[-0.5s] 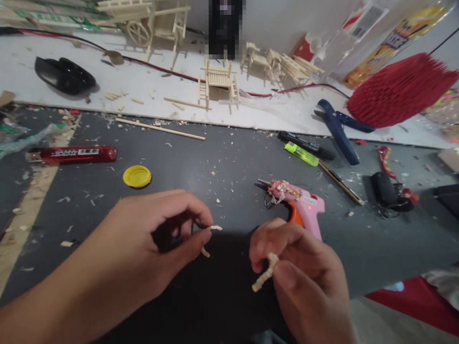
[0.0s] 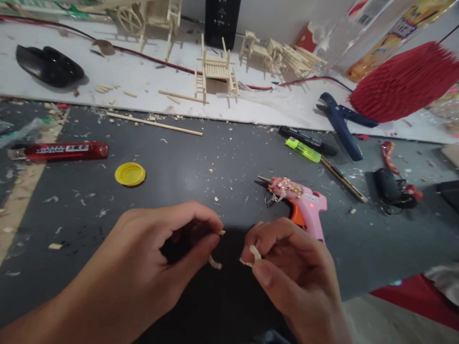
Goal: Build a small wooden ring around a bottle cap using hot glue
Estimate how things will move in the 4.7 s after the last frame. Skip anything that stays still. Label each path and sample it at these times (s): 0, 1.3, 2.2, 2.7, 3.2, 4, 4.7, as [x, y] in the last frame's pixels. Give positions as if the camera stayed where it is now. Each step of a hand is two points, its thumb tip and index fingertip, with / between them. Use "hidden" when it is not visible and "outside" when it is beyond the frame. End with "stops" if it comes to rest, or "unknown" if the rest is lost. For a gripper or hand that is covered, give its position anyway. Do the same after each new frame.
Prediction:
segmented wooden ring piece: [213, 250] [223, 267] [226, 262] stops
curved wooden half-ring piece: [254, 255] [245, 261] hidden hidden hidden hidden hidden
left hand: [217, 230]/[221, 240] [227, 246]/[234, 253] [228, 246]/[232, 248] [227, 243]/[234, 250] [225, 247]/[233, 251] [227, 244]/[231, 248] [227, 244]/[230, 247]
right hand: [243, 260]/[257, 260] [237, 243]/[248, 242] [233, 244]/[244, 242] [233, 242]/[243, 241] [231, 243]/[242, 241] [226, 249]/[240, 243] [229, 244]/[239, 242]

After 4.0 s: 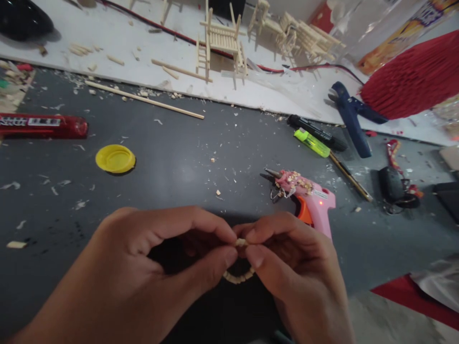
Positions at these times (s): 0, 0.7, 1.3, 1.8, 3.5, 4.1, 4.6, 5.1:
segmented wooden ring piece: [228, 263] [228, 263] [226, 257] [220, 250] [221, 257] [205, 229] stops
left hand: [231, 243]/[237, 249] [231, 244]/[235, 248] [233, 237]/[238, 246] [226, 232]/[227, 244] [258, 215]/[241, 180] [184, 223]/[190, 176] [195, 247]/[201, 209] [169, 208]/[172, 175]
right hand: [231, 251]/[250, 246] [234, 245]/[250, 246] [266, 244]/[255, 230] [279, 249]/[265, 227] unknown

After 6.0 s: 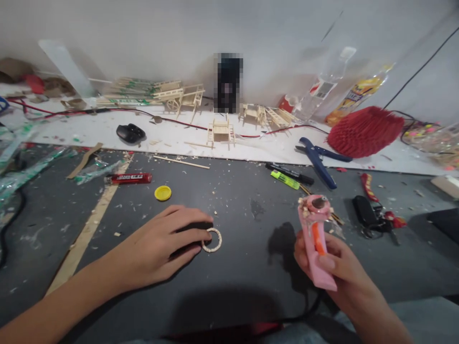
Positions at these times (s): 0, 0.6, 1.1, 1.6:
pink hot glue gun: [315, 229] [317, 232] [313, 255] [292, 239]
segmented wooden ring piece: [209, 240] [220, 250] [215, 254] [210, 248]
left hand: [195, 239]/[210, 242] [206, 244]/[215, 253] [212, 235]/[216, 246] [200, 232]/[209, 238]
right hand: [316, 255]/[300, 253] [313, 267]/[311, 266] [288, 265]/[284, 285] [276, 246]/[270, 265]

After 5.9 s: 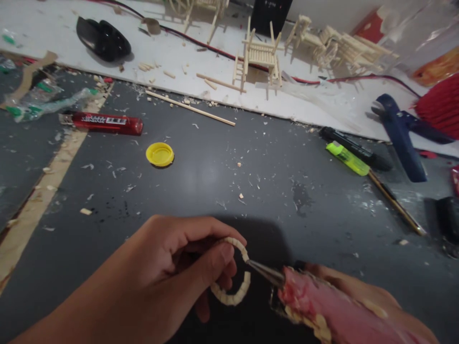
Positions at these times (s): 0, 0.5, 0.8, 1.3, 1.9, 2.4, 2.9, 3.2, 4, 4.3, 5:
pink hot glue gun: hidden [358, 246] [328, 217] stops
segmented wooden ring piece: [228, 273] [229, 268] [231, 268] [231, 274] [228, 277] [228, 281] [227, 286] [226, 286] [225, 288] [227, 289] [227, 307]
left hand: [245, 251]/[244, 289] [241, 248]/[246, 257] [238, 251]/[246, 265] [243, 260]/[255, 262] [235, 259]/[245, 256] [237, 263]/[240, 256] [241, 265]/[245, 261] [235, 266]/[249, 274] [236, 264]/[249, 279] [231, 263]/[241, 278] [234, 283]/[236, 301]

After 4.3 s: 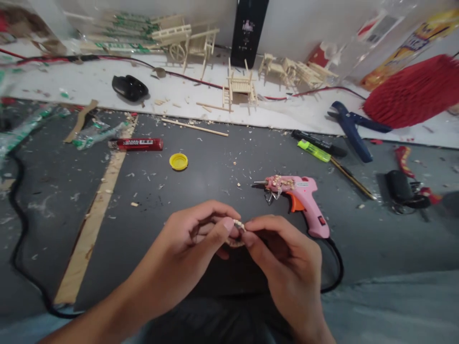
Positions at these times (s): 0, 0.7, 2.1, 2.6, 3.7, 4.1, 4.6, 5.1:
segmented wooden ring piece: [235, 233] [236, 242] [236, 245] stops
left hand: [236, 217]/[243, 227] [239, 228]/[242, 239] [239, 233]/[238, 247] [239, 231]/[239, 246] [238, 232]/[239, 246] [237, 233]/[240, 246] [237, 235]/[240, 246] [241, 236]/[237, 246]
right hand: [243, 231]/[241, 235] [243, 239]/[242, 242] [242, 242]/[238, 248] [241, 244]/[244, 232] [241, 241]/[238, 248] [240, 242]/[238, 248] [240, 243]/[238, 250] [240, 238]/[234, 248]

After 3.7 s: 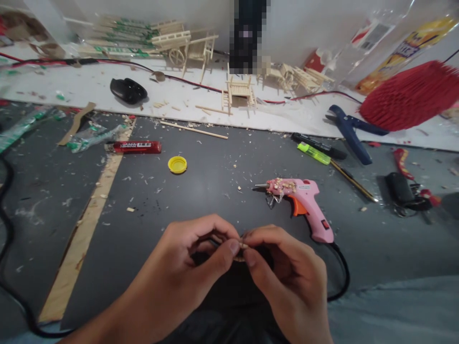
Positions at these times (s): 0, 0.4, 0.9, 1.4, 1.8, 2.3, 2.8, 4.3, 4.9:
left hand: [241, 238]/[241, 253] [240, 239]/[243, 253] [239, 241]/[242, 253] [243, 242]/[239, 253] [245, 235]/[242, 230] [244, 235]/[240, 235] [245, 237]/[239, 242] [248, 234]/[241, 243] [246, 238]/[241, 248]
right hand: [243, 248]/[241, 256] [243, 248]/[241, 256] [242, 249]/[241, 257] [242, 244]/[237, 255] [241, 241]/[238, 249] [244, 237]/[238, 244] [244, 239]/[237, 245] [242, 241]/[238, 251] [240, 234]/[234, 241]

